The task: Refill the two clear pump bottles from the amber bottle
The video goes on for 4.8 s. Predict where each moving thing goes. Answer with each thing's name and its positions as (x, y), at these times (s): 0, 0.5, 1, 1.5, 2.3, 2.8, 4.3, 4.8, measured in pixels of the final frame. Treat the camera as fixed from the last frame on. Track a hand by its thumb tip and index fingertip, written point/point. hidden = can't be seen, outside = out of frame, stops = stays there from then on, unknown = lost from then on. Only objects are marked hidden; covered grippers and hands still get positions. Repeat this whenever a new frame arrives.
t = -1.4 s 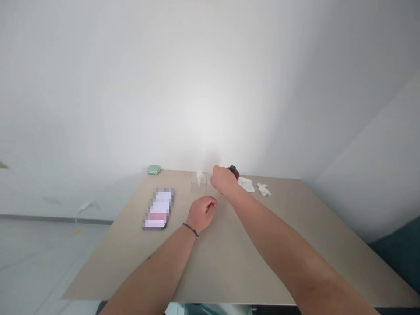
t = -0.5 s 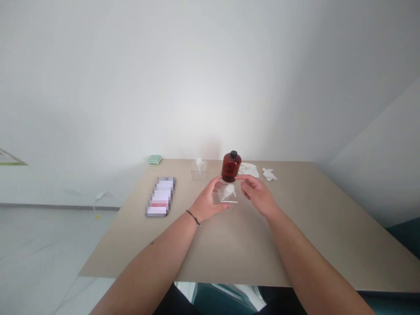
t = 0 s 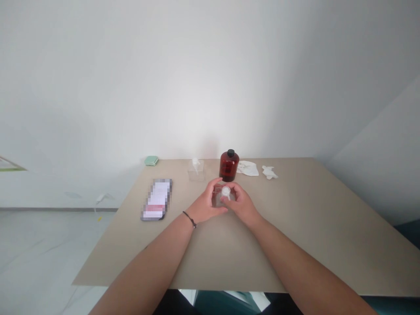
left hand: (227, 210)/(221, 179) (225, 208)/(226, 183) (226, 207)/(231, 187) (227, 208)/(231, 186) stops

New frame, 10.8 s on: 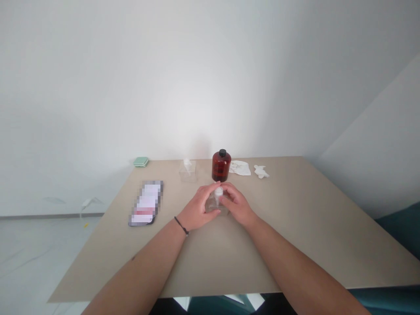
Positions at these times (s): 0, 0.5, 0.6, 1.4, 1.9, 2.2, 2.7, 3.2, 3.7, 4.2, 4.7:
white pump head: (219, 192) (219, 192) (219, 192) (219, 192) (219, 192) (219, 192) (219, 192) (225, 186) (238, 185) (253, 189) (245, 171)
left hand: (218, 211)/(221, 184) (218, 211)/(221, 184) (218, 211)/(221, 184) (218, 211)/(221, 184) (219, 211)/(221, 184) (219, 211)/(221, 184) (219, 211)/(221, 184) (220, 213)/(211, 177) (220, 213)/(215, 179) stops
right hand: (218, 197)/(217, 191) (217, 197)/(218, 191) (217, 197)/(218, 192) (218, 197)/(217, 191) (217, 197)/(219, 192) (217, 197)/(219, 191) (218, 196)/(216, 191) (223, 191)/(223, 183) (237, 187)/(237, 182) (253, 188)/(252, 186) (245, 173)/(240, 165)

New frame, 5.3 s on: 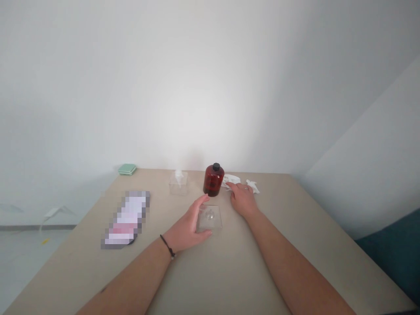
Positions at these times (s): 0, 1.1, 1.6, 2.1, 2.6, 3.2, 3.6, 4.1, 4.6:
clear square bottle: (209, 219) (198, 217) (190, 209) (192, 204) (195, 198) stops
amber bottle: (213, 180) (213, 180) (213, 180) (213, 180) (213, 180) (214, 180) (224, 174) (212, 220) (209, 228)
black bottle cap: (217, 166) (217, 166) (217, 166) (217, 166) (217, 166) (215, 166) (232, 158) (214, 208) (213, 218)
left hand: (208, 232)/(206, 196) (204, 225)/(194, 186) (196, 211)/(184, 179) (196, 208)/(184, 180) (197, 207)/(185, 181) (195, 207)/(185, 181) (195, 208)/(183, 181) (209, 243)/(203, 200) (211, 245)/(207, 207)
right hand: (235, 193)/(227, 183) (227, 190)/(232, 174) (226, 191)/(228, 178) (224, 191)/(227, 177) (215, 190)/(225, 173) (209, 186)/(222, 168) (219, 182)/(238, 163) (211, 239)/(225, 204) (215, 225)/(212, 208)

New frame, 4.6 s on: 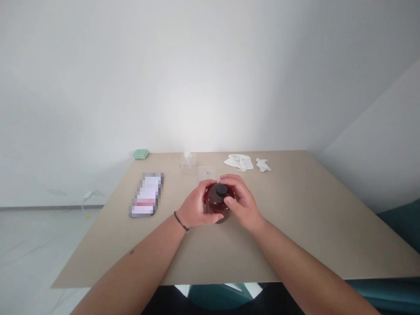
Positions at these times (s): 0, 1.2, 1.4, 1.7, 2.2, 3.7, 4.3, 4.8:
black bottle cap: (222, 189) (221, 190) (221, 190) (222, 190) (221, 189) (222, 188) (243, 173) (244, 176)
right hand: (225, 197)/(222, 183) (225, 191)/(223, 182) (226, 192)/(224, 180) (227, 193)/(223, 181) (225, 191)/(221, 181) (222, 194)/(219, 185) (243, 174)/(241, 174) (237, 177)/(242, 175)

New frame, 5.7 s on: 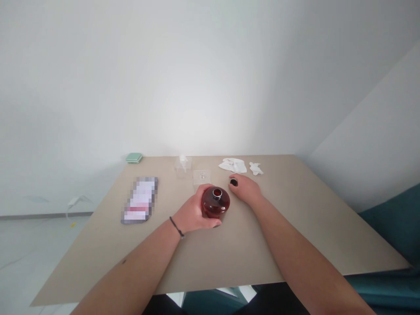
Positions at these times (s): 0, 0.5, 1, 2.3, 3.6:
clear square bottle: (202, 178) (202, 178) hidden (207, 192) (208, 193)
amber bottle: (215, 203) (215, 208) (216, 207) (231, 187) (231, 187)
left hand: (220, 225)/(215, 188) (188, 184)/(191, 175) unknown
right hand: (231, 184)/(230, 177) (231, 205)/(224, 185) (216, 227)/(217, 190) (234, 195)/(227, 175) (237, 194)/(226, 176)

